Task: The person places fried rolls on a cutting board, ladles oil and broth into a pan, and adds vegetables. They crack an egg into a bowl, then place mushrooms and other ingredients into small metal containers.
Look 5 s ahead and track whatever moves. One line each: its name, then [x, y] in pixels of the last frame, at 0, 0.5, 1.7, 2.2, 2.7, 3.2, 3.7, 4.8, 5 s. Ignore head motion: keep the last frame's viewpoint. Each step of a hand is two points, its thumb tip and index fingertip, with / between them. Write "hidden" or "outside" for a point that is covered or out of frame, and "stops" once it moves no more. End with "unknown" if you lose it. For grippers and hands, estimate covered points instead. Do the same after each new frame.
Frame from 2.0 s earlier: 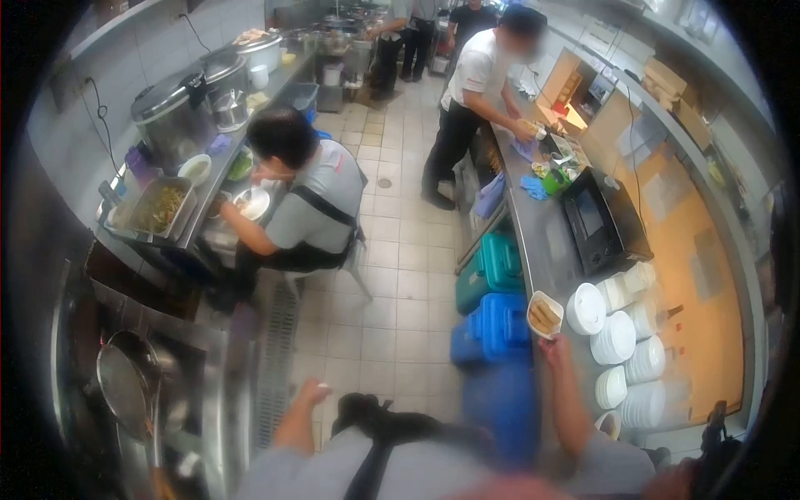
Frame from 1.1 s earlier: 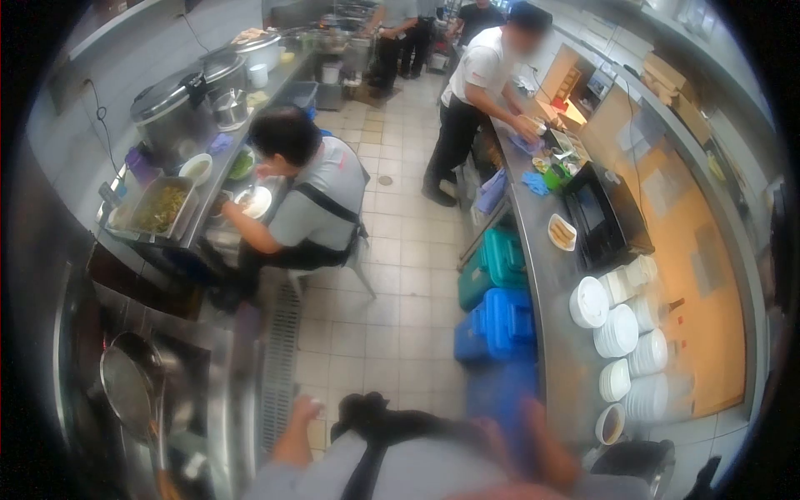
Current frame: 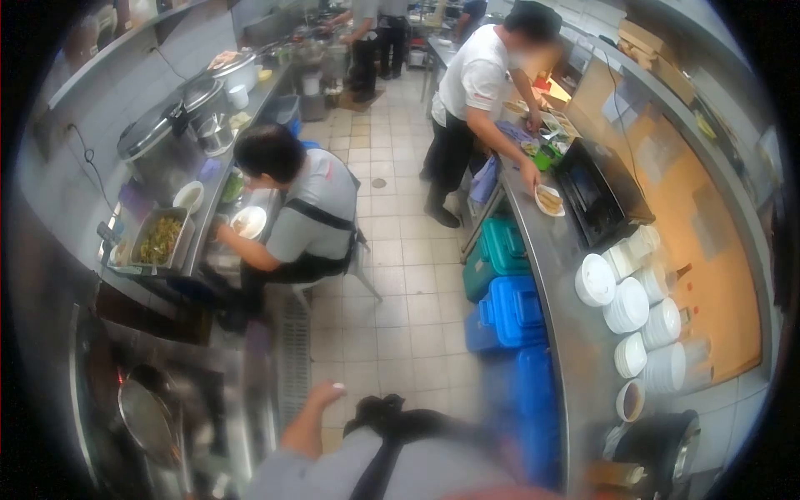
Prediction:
white egg: [338, 387] [464, 384] [591, 427] [592, 425] [594, 424] [595, 423] [623, 386] hidden hidden
round white plate: [630, 304] [630, 304] [630, 304] [630, 304] [629, 304] [630, 304] [616, 344] [588, 361] [588, 361]
left hand: [343, 393]/[339, 389] [462, 392]/[470, 379] [617, 306]/[613, 302] [624, 282]/[620, 276] [627, 284]/[623, 280] [630, 286]/[626, 285] [624, 316]/[631, 310] [622, 252]/[629, 255] [621, 253]/[627, 255]
right hand: [496, 438]/[496, 441] [514, 445]/[515, 441] [602, 420]/[598, 420] [602, 395]/[595, 394] [609, 392]/[602, 392] [607, 420]/[600, 418] [633, 377]/[626, 375] [608, 391]/[605, 397] [606, 389]/[602, 395]

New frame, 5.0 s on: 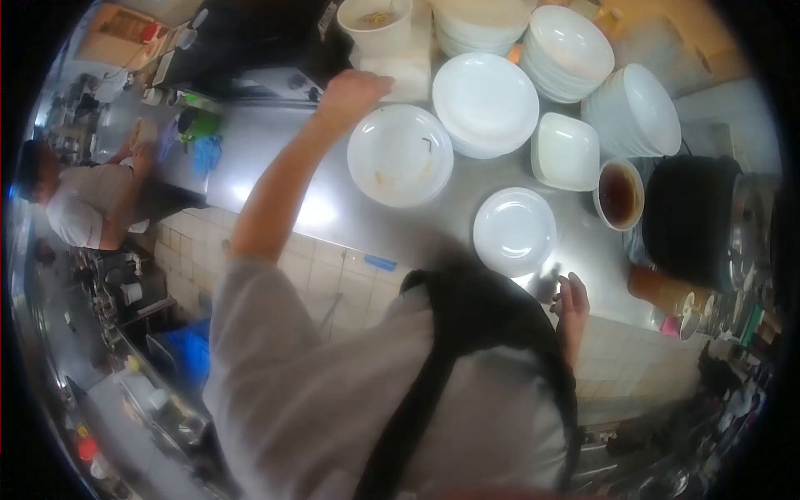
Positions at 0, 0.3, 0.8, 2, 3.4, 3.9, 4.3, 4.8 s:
white egg: hidden hidden hidden [591, 344] [570, 322] [565, 310] [532, 287] [520, 289]
white paper napkin: [400, 77] [444, 114] [530, 236] [545, 248] stops
round white bowl: hidden hidden hidden [650, 177] [518, 229] [512, 212] [514, 214] [507, 198]
left hand: [374, 91]/[386, 76] [446, 157]/[454, 144] [521, 214]/[516, 203] [659, 225]/[657, 206] [507, 279]/[519, 275] [508, 269]/[515, 261] [510, 268]/[516, 262] [507, 268]/[511, 254]
right hand: [565, 283]/[569, 274] [578, 299]/[580, 291] [582, 329]/[580, 322] [606, 345]/[600, 331] [563, 321]/[579, 317] [557, 311]/[575, 304] [527, 295]/[542, 267] [518, 294]/[527, 265]

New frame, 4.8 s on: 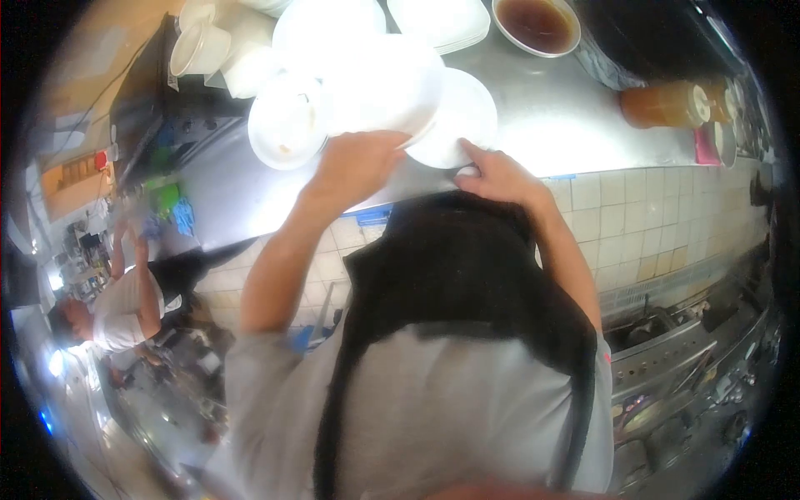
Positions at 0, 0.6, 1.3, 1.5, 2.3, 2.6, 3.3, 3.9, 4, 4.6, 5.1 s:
white egg: [469, 172] [508, 179] [553, 179] [552, 183] [442, 131] [433, 136] [419, 103] [432, 68] [454, 72] [686, 283] [717, 284]
round white bowl: [382, 90] [438, 109] [432, 101] stops
left hand: [404, 155]/[406, 138] [440, 166]/[448, 159] [450, 169]/[454, 130] [419, 178]/[416, 141] [441, 149]/[452, 113] [426, 158]/[437, 123] [411, 120]/[424, 86] [420, 88]/[427, 53] [441, 97]/[447, 51] [689, 248]/[687, 217] unknown
right hand: [464, 179]/[466, 143] [504, 185]/[506, 162] [544, 183]/[561, 168] [541, 185]/[560, 171] [453, 137]/[449, 112] [438, 139]/[423, 119] [422, 117]/[421, 85] [436, 92]/[433, 55] [457, 90]/[449, 49] [683, 287]/[689, 272] [715, 287]/[717, 282]

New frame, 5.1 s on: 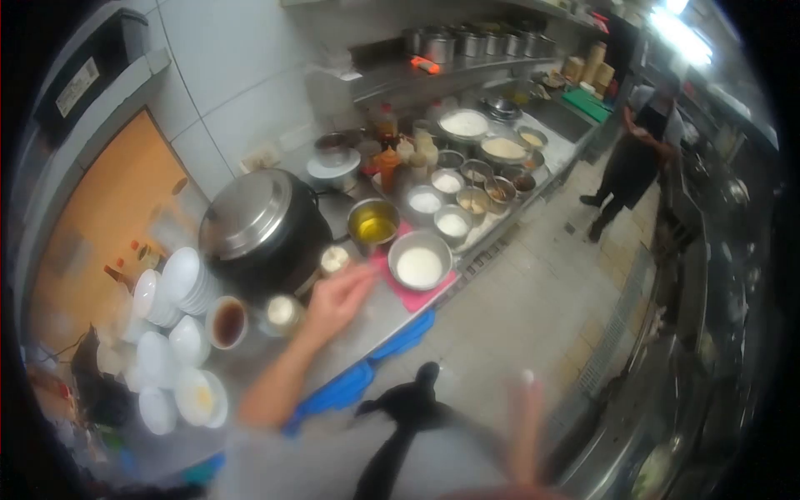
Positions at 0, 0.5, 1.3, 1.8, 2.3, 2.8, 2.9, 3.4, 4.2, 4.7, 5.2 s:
white egg: [529, 376] [586, 381] [636, 241] [653, 267] [665, 284] [676, 236] [676, 239] [674, 223] [656, 177] [644, 153] [634, 157]
left hand: [365, 287]/[369, 266] [511, 123]/[517, 117] [536, 197]/[528, 193] [597, 182]/[591, 183] [576, 223]/[567, 226] [592, 205]/[585, 208] [588, 155]/[581, 156] [611, 187]/[605, 189] [597, 149]/[595, 153] [580, 143]/[578, 147] [586, 150]/[582, 153]
right hand: [523, 385]/[532, 373] [587, 383]/[585, 380] [637, 243]/[636, 243] [653, 266]/[652, 269] [667, 284]/[664, 285] [677, 234]/[675, 237] [677, 237]/[675, 240] [675, 221]/[674, 224] [657, 180]/[657, 183] [644, 152]/[644, 154] [634, 156]/[633, 158]

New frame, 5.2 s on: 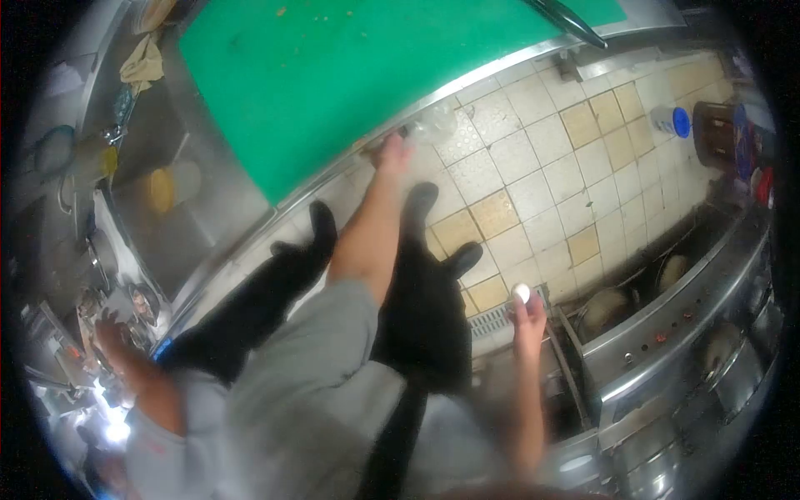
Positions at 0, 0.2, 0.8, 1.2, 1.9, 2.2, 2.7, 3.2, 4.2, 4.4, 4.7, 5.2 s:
white egg: [521, 294] [495, 230] hidden hidden hidden hidden hidden hidden hidden hidden hidden hidden
steel mixing bowl for mushrooms: hidden hidden hidden hidden hidden hidden hidden hidden [144, 435] [144, 435] [145, 422] [124, 421]
left hand: [395, 131]/[389, 131] [409, 143]/[404, 142] [338, 374]/[328, 359] [386, 445]/[384, 437] [304, 450]/[304, 445] [249, 457]/[244, 452] [259, 462]/[262, 458] [223, 451]/[223, 448] [157, 430]/[159, 423] [156, 428]/[160, 420] [150, 416]/[151, 409] [132, 411]/[129, 407]
right hand: [516, 296]/[521, 287] [488, 240]/[496, 225] [531, 301]/[531, 286] [433, 370]/[432, 348] [283, 441]/[278, 431] [260, 440]/[258, 433] [223, 419]/[222, 413] [206, 422]/[205, 416] [162, 375]/[162, 371] [166, 375]/[166, 370] [162, 386]/[163, 381] [148, 393]/[147, 390]

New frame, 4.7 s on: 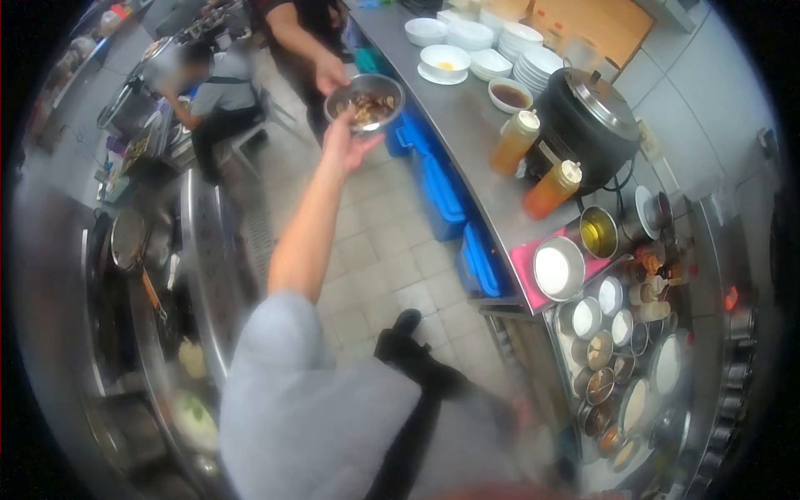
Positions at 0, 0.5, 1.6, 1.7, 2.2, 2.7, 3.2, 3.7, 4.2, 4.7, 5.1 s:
steel mixing bowl for mushrooms: [365, 104] [619, 171] [759, 320] [759, 321] [764, 343] [765, 339] [758, 352] [747, 354] [758, 343] [769, 331] [762, 348]
left hand: [350, 110]/[358, 112] [523, 170]/[531, 156] [758, 309]/[755, 311] [759, 310]/[755, 312] [761, 327]/[761, 321] [767, 338]/[768, 328] unknown
right hand: [518, 399]/[518, 395] [556, 411]/[560, 405] [721, 411]/[733, 403] [731, 400]/[743, 393] [733, 398]/[737, 391] [739, 391]/[743, 384] unknown

